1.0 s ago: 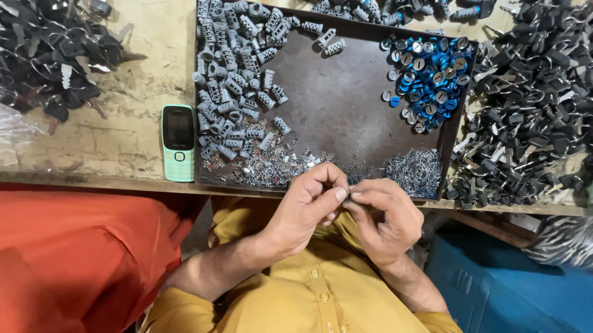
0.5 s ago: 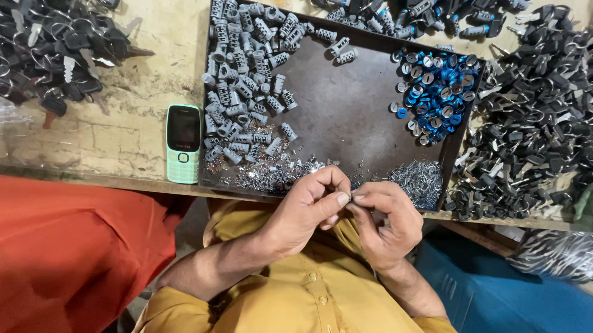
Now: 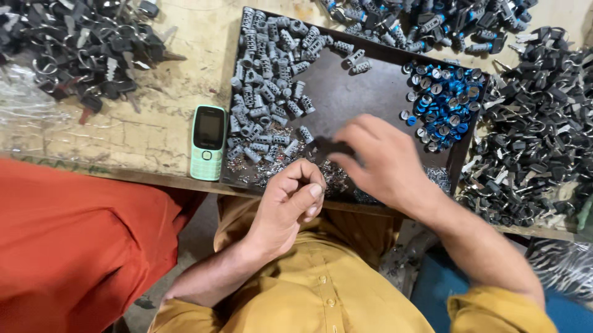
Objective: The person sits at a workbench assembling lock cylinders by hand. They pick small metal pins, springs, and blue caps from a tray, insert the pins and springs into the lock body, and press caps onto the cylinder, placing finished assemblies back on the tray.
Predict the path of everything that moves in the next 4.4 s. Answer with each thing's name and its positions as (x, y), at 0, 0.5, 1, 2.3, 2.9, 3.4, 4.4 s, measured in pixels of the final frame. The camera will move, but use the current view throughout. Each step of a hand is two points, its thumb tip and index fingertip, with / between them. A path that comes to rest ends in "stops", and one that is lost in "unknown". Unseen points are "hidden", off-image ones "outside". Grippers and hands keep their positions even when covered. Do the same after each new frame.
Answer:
lock cylinder with black key: (326, 147) hidden hidden (353, 192) (340, 193) (361, 180) (384, 129)
grey slotted lock cylinder: (305, 134) (322, 108) (322, 74) stops
left hand: (319, 187)/(317, 190) (321, 184)/(318, 185) (323, 180)/(320, 181) (343, 186)/(337, 189) (331, 188)/(324, 186) (348, 175)/(343, 176) (378, 132)/(375, 133)
right hand: (337, 157)/(343, 141) (340, 138)/(343, 118) (339, 109)/(337, 87) (352, 192)/(359, 182) (343, 192)/(350, 184) (357, 179)/(364, 171) (384, 124)/(392, 117)

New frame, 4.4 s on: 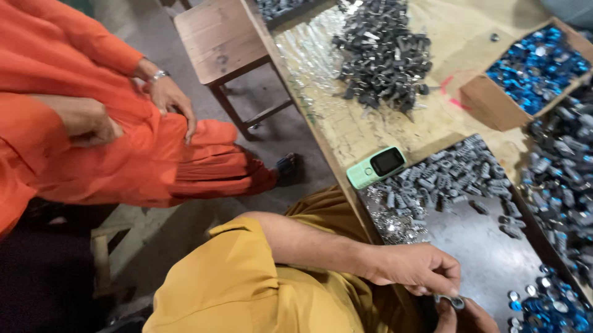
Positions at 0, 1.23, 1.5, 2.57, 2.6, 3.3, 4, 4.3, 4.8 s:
lock cylinder with black key: (454, 302) (438, 314) (419, 308) (417, 310) (416, 310) (410, 304) (403, 297) (408, 301) (414, 304)
blue and silver lock cap: (512, 298) (512, 298) (512, 298) (512, 298) (512, 298) (465, 301) (419, 303) (431, 305) (432, 305)
left hand: (455, 295)/(450, 294) (433, 305)/(427, 303) (417, 295)/(408, 291) (410, 302)/(401, 299) (408, 301)/(402, 300) (397, 275)/(404, 273) (401, 306)/(409, 293) (406, 308)/(411, 294) (410, 304)/(414, 291)
right hand: (452, 301)/(464, 303) (431, 311)/(449, 312) (415, 308)/(435, 309) (415, 313)/(432, 317) (414, 314)/(431, 317) (483, 308)/(496, 296) (400, 310)/(415, 302) (410, 313)/(417, 304) (409, 311)/(422, 304)

